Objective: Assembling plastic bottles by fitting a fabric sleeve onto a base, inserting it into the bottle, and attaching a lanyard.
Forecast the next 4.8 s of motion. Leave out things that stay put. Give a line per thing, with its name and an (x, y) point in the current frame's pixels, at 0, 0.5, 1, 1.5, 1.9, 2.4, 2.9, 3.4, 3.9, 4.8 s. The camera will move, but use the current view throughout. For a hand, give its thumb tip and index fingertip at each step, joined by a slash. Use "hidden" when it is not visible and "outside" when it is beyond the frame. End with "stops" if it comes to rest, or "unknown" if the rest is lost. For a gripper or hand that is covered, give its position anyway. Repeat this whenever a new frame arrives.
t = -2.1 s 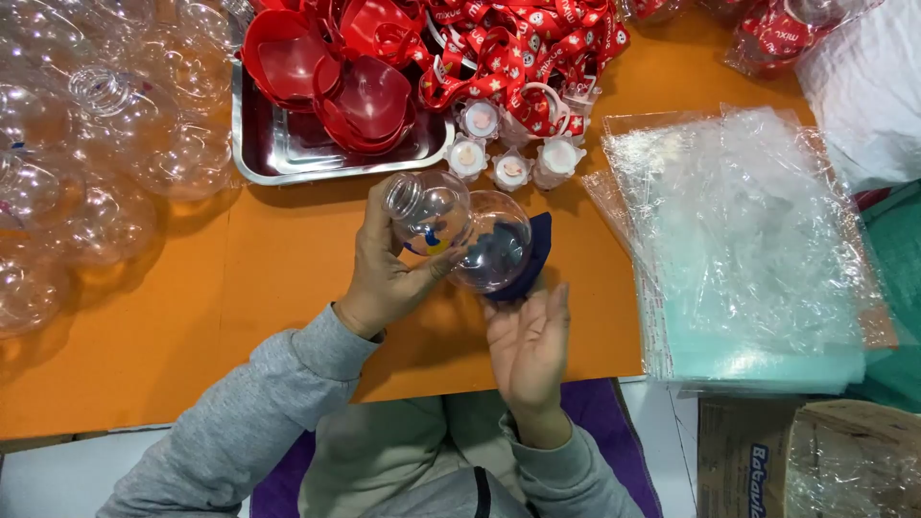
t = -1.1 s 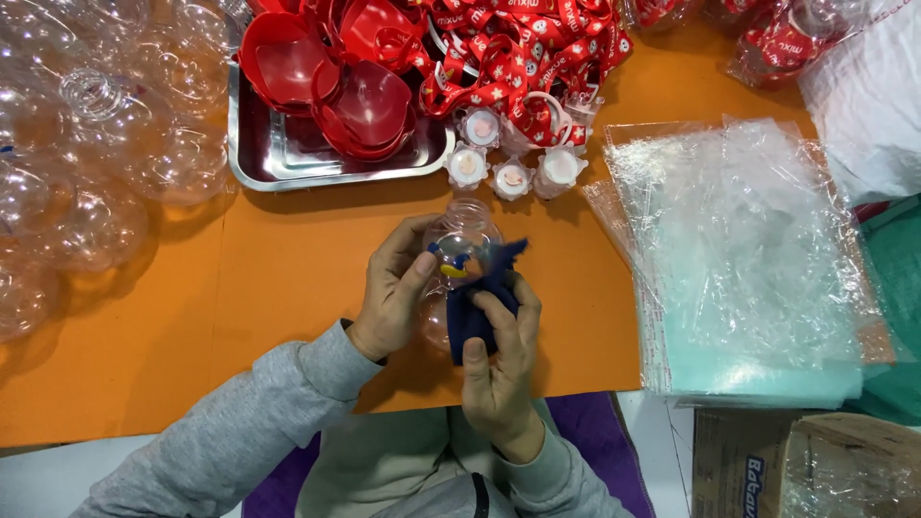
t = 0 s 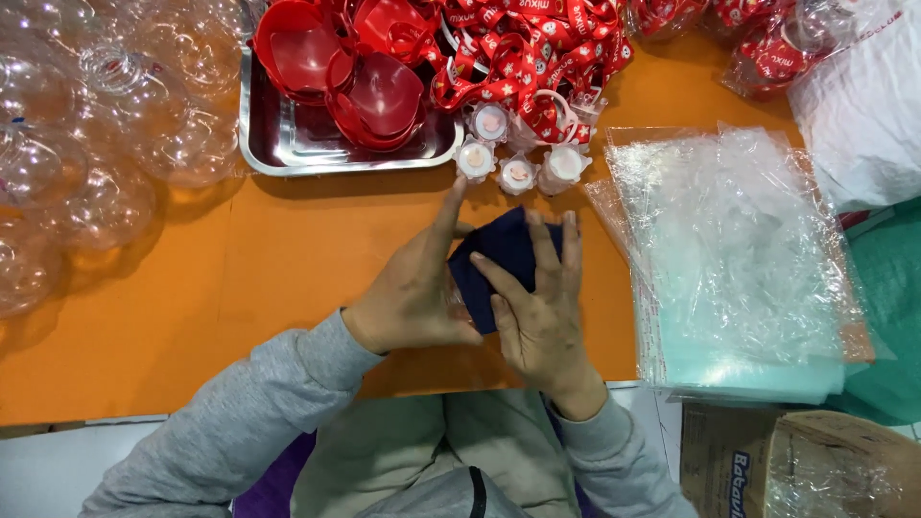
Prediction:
clear snowman-shaped plastic bottle: (459, 295) (491, 314) (513, 284) (500, 258) (488, 251) (493, 247) (507, 263) (508, 260) (505, 236) (507, 271)
navy blue cloth: (499, 262) (525, 271) (544, 285) (538, 278) (533, 279) (528, 280) (549, 294) (549, 286) (504, 289) (495, 301)
left hand: (489, 326)/(459, 185) (509, 339)/(523, 261) (507, 328)/(507, 242) (505, 325)/(473, 199) (500, 319)/(467, 206) (500, 316)/(468, 204) (507, 343)/(487, 212) (512, 341)/(490, 209) (498, 304)/(467, 206) (510, 331)/(472, 211)
right hand: (499, 292)/(472, 255) (520, 265)/(516, 259) (579, 226)/(516, 231) (502, 277)/(504, 248) (510, 274)/(552, 245) (509, 300)/(495, 289) (556, 307)/(537, 282) (534, 298)/(541, 249) (480, 354)/(462, 296) (588, 258)/(548, 267)

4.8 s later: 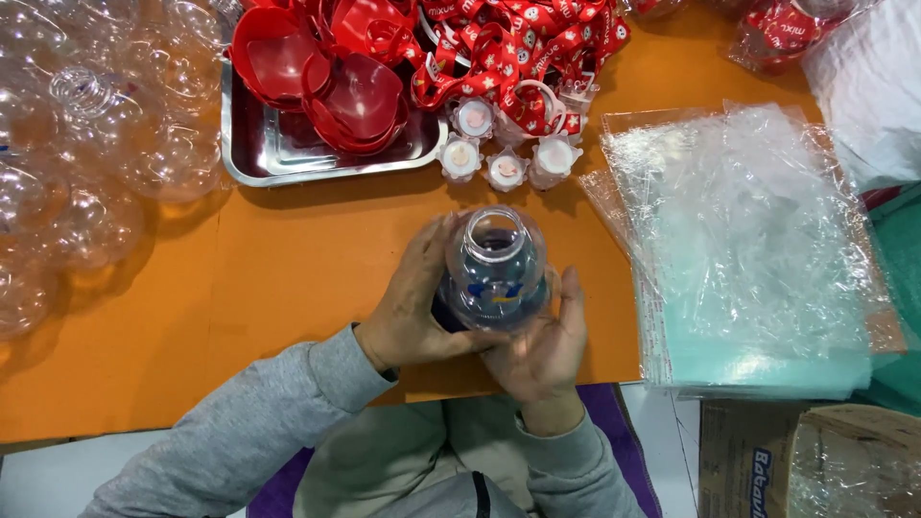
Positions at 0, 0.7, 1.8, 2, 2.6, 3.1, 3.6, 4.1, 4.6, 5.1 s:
clear snowman-shaped plastic bottle: (495, 273) (487, 251) (433, 208) (430, 207) (433, 217) stops
navy blue cloth: (482, 307) (474, 335) (507, 266) (500, 264) (496, 264) (514, 259) (506, 266) (505, 268) (555, 261) (576, 294)
red plastic cape-shaped base: (361, 96) (361, 96) (361, 96) (361, 96) (361, 96) (361, 96) (390, 93) (388, 72) (295, 52) (568, 259)
left hand: (502, 336)/(452, 213) (496, 311)/(449, 191) (455, 262)/(375, 156) (453, 263)/(374, 158) (461, 273)/(381, 157) (358, 146)/(351, 111) (413, 98)/(388, 102) (391, 81)/(391, 96) (201, 55)/(229, 53) (552, 272)/(563, 273)
right hand: (580, 257)/(536, 269) (550, 276)/(516, 264) (522, 269)/(506, 259) (513, 266)/(517, 273) (496, 277)/(514, 302) (508, 271)/(514, 271) (493, 284)/(504, 266) (497, 284)/(504, 261) (553, 272)/(553, 250) (556, 366)/(602, 265)

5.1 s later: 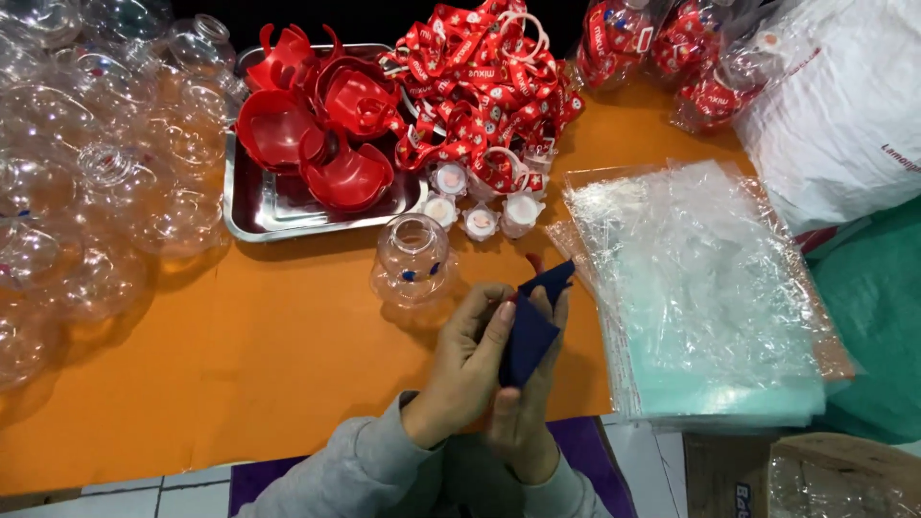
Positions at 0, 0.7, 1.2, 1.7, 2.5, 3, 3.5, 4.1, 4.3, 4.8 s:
navy blue cloth: (531, 325) (592, 339) (515, 319) (529, 314) (492, 296) (495, 285) (494, 287) (493, 316) (575, 296) (558, 267)
red plastic cape-shaped base: (524, 295) (537, 317) (514, 292) (505, 327) (507, 312) (491, 326) (493, 326) (512, 295) (534, 311) (531, 287)
left hand: (510, 306)/(521, 307) (507, 326)/(492, 276) (507, 270)/(545, 276) (504, 269)/(532, 290) (478, 258)/(496, 276) (483, 260)/(501, 278) (483, 252)/(499, 277) (488, 265)/(516, 267) (509, 281)/(524, 282) (523, 287)/(541, 289)
right hand: (514, 387)/(555, 300) (586, 337)/(577, 337) (525, 328)/(512, 291) (512, 311)/(523, 298) (490, 298)/(491, 278) (492, 285)/(495, 265) (498, 286)/(489, 271) (485, 340)/(495, 307) (547, 326)/(558, 290) (578, 292)/(569, 244)

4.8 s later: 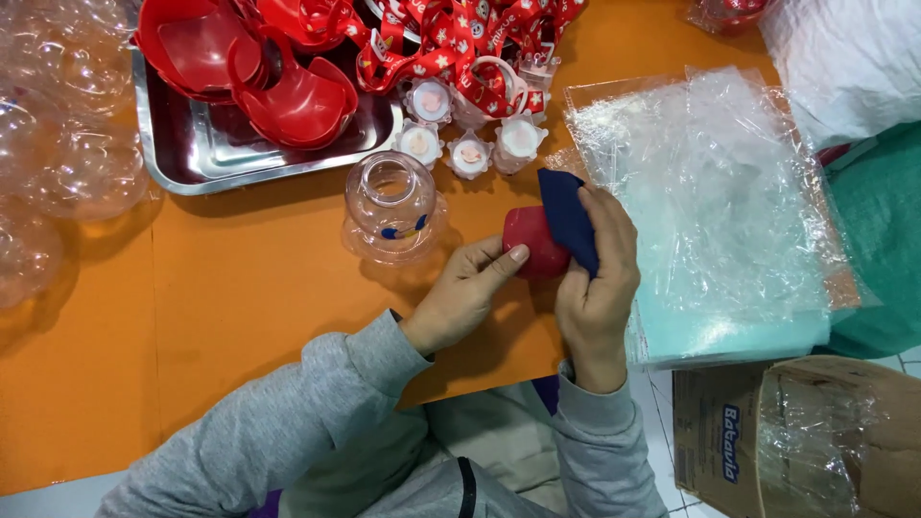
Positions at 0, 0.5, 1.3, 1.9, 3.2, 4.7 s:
navy blue cloth: (570, 219) (529, 218) (563, 195) (532, 214) (542, 232) (536, 258)
red plastic cape-shaped base: (535, 242) (537, 244) (540, 247) (503, 222) (516, 217) (506, 227)
left hand: (527, 243)/(547, 244) (528, 258)/(552, 267) (538, 284)/(559, 269) (516, 246)/(542, 234) (512, 239)/(525, 235) (502, 227)/(524, 235)
right hand: (592, 248)/(584, 191) (558, 239)/(552, 180) (589, 211)/(557, 193) (525, 251)/(535, 197) (543, 254)/(576, 205) (521, 291)/(549, 244)

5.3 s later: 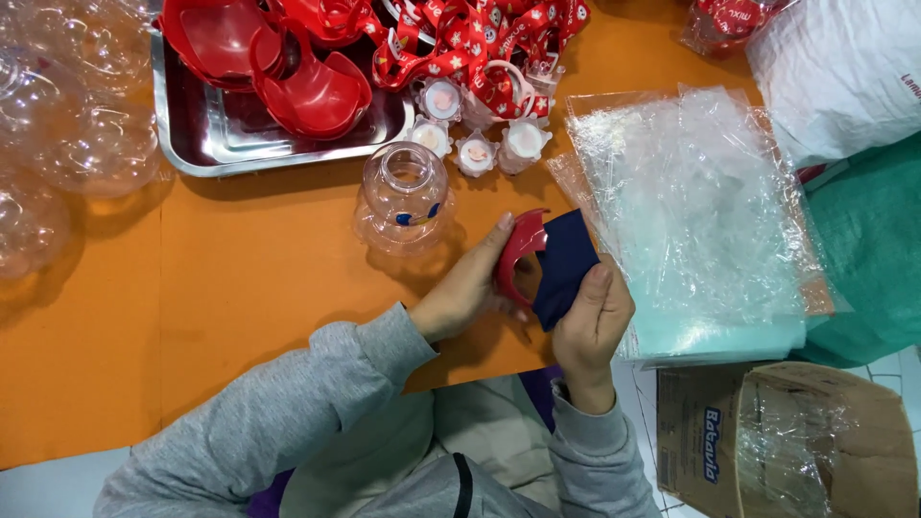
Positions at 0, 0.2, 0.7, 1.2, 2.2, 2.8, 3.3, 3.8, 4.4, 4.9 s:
navy blue cloth: (566, 266) (537, 283) (572, 264) (483, 267) (501, 243) (490, 256) (468, 282) (481, 277) (488, 240) (474, 273)
red plastic cape-shaped base: (520, 259) (509, 272) (505, 258) (503, 242) (473, 271) (489, 252) (503, 246) (493, 245) (470, 271) (493, 251)
left hand: (510, 213)/(532, 244) (508, 228)/(535, 263) (492, 208)/(526, 234) (485, 202)/(512, 234) (486, 196)/(500, 232) (485, 205)/(491, 238) (491, 215)/(501, 244) (477, 197)/(483, 229) (474, 196)/(483, 227) (479, 211)/(525, 220)
right hand: (615, 268)/(572, 296) (590, 274)/(545, 307) (600, 271)/(595, 257) (492, 294)/(476, 274) (494, 249)/(500, 256) (486, 264)/(476, 266) (462, 296)/(457, 303) (486, 292)/(488, 288) (497, 239)/(501, 235) (474, 314)/(464, 292)

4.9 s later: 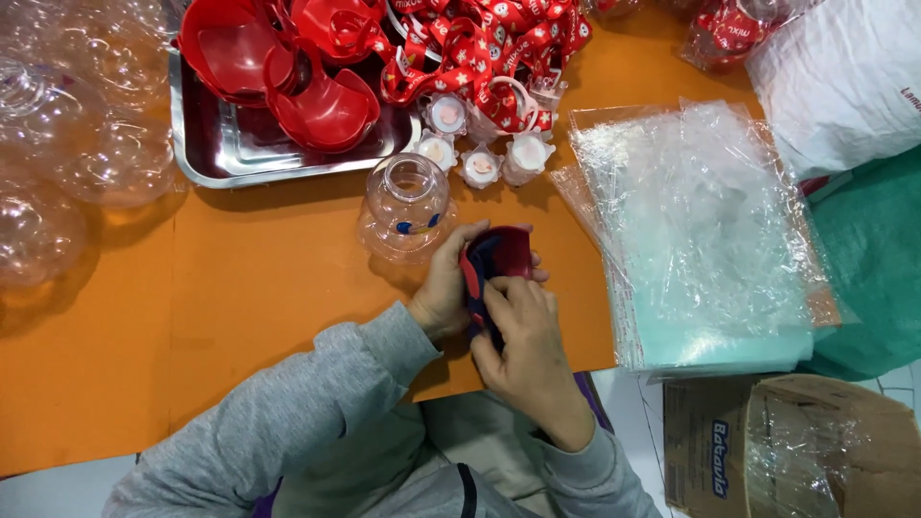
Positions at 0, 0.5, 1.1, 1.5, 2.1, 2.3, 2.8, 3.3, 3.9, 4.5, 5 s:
navy blue cloth: (482, 281) (535, 289) (581, 277) (559, 245) (522, 265) (540, 254) (546, 258) (517, 249) (587, 268) (570, 286) (500, 300)
red plastic cape-shaped base: (501, 259) (522, 254) (541, 254) (525, 282) (523, 269) (522, 265) (524, 274) (536, 269) (550, 262) (538, 262) (506, 250)
left hand: (488, 220)/(532, 229) (493, 217)/(536, 237) (535, 234)/(546, 250) (541, 247)/(550, 266) (518, 231)/(540, 234) (524, 235)/(541, 253) (502, 236)/(569, 267) (478, 219)/(540, 227) (525, 244)/(551, 249) (513, 226)/(533, 227) (490, 223)/(500, 228)
right hand: (481, 322)/(472, 300) (526, 312)/(531, 279) (564, 275)/(588, 270) (577, 221)/(550, 207) (528, 276)/(556, 227) (565, 240)/(560, 204) (572, 244)/(572, 206) (520, 255)/(535, 211) (607, 265)/(587, 222) (616, 266)/(574, 239) (520, 279)/(535, 237)

